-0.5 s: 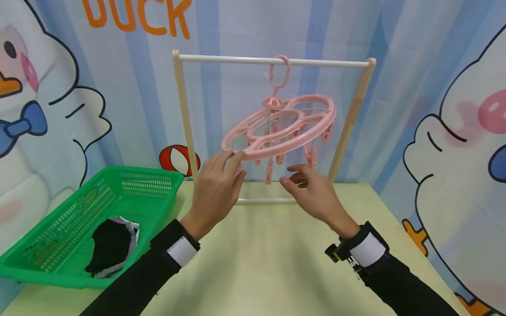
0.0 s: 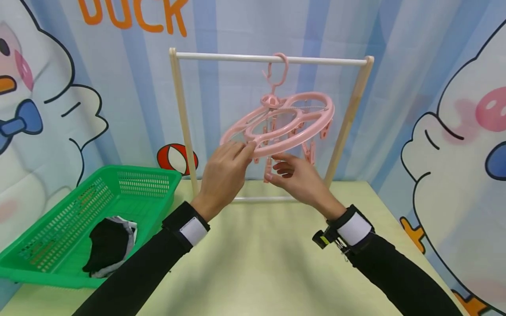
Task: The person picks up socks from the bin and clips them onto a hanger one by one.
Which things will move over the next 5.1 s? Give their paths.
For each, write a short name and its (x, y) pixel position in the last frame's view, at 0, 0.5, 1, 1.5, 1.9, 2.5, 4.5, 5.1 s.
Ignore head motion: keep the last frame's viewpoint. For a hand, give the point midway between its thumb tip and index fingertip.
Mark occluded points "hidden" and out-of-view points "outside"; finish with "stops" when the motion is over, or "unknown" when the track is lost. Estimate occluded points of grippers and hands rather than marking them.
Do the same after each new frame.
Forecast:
black sock: (107, 244) (107, 244) (107, 244) (107, 244) (107, 244) (107, 244) (109, 246) (121, 230)
left hand: (254, 152) (254, 149) (247, 146) (243, 145) (244, 148) (244, 152) (117, 212) (131, 194)
right hand: (268, 166) (265, 165) (263, 165) (260, 164) (260, 166) (260, 168) (256, 173) (259, 173)

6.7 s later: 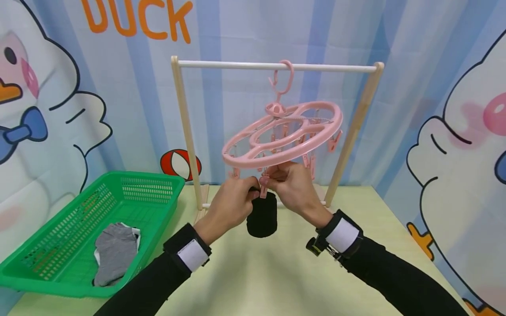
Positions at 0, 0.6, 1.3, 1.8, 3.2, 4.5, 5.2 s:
black sock: (262, 215) (263, 210) (259, 214) (250, 209) stops
left hand: (258, 190) (257, 186) (266, 157) (264, 162) (249, 155) (123, 221) (126, 216)
right hand: (261, 177) (258, 174) (256, 173) (256, 177) (268, 159) (267, 164) (271, 165)

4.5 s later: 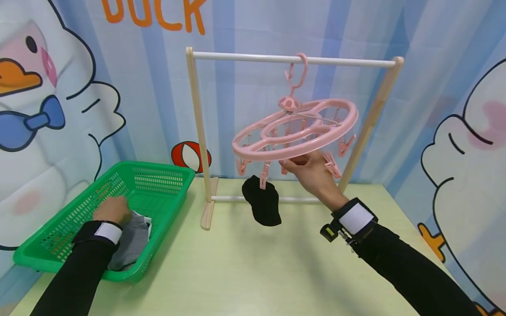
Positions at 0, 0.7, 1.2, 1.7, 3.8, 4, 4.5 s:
gray sock: (131, 240) (134, 240) (152, 217) (226, 207) hidden (291, 189) (294, 192)
left hand: (135, 210) (138, 205) (159, 182) (229, 183) unknown

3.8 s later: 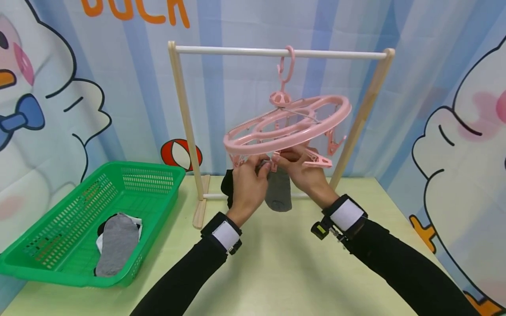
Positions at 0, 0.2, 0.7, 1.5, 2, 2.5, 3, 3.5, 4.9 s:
gray sock: hidden (279, 187) (280, 190) (279, 187) (268, 184) stops
right hand: (272, 151) (270, 151) (272, 152) (275, 151) (277, 165) (284, 167) (279, 161) (279, 169) (273, 175)

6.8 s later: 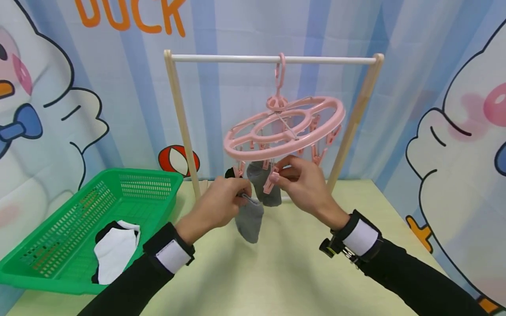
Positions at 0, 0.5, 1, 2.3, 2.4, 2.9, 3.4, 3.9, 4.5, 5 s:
gray sock: (249, 218) (267, 216) (269, 218) (270, 214) (271, 212) (241, 193) stops
left hand: (247, 197) (262, 188) (264, 183) (264, 156) (265, 156) (259, 153) (244, 148) (239, 147) (238, 145) (236, 143)

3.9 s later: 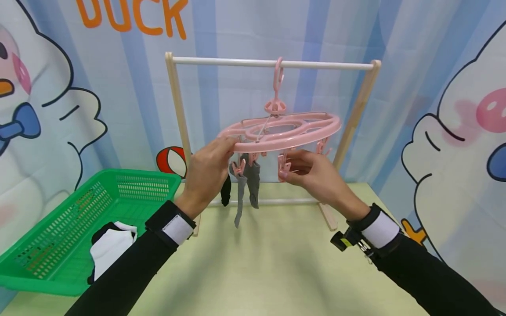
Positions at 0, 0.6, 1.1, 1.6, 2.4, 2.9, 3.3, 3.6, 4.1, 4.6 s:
white sock: (111, 250) (111, 250) (111, 250) (111, 250) (111, 250) (118, 250) (127, 240) (143, 218) (198, 195) (251, 222)
left hand: (238, 148) (237, 147) (235, 144) (227, 147) unknown
right hand: (279, 166) (280, 164) (276, 174) (273, 178) stops

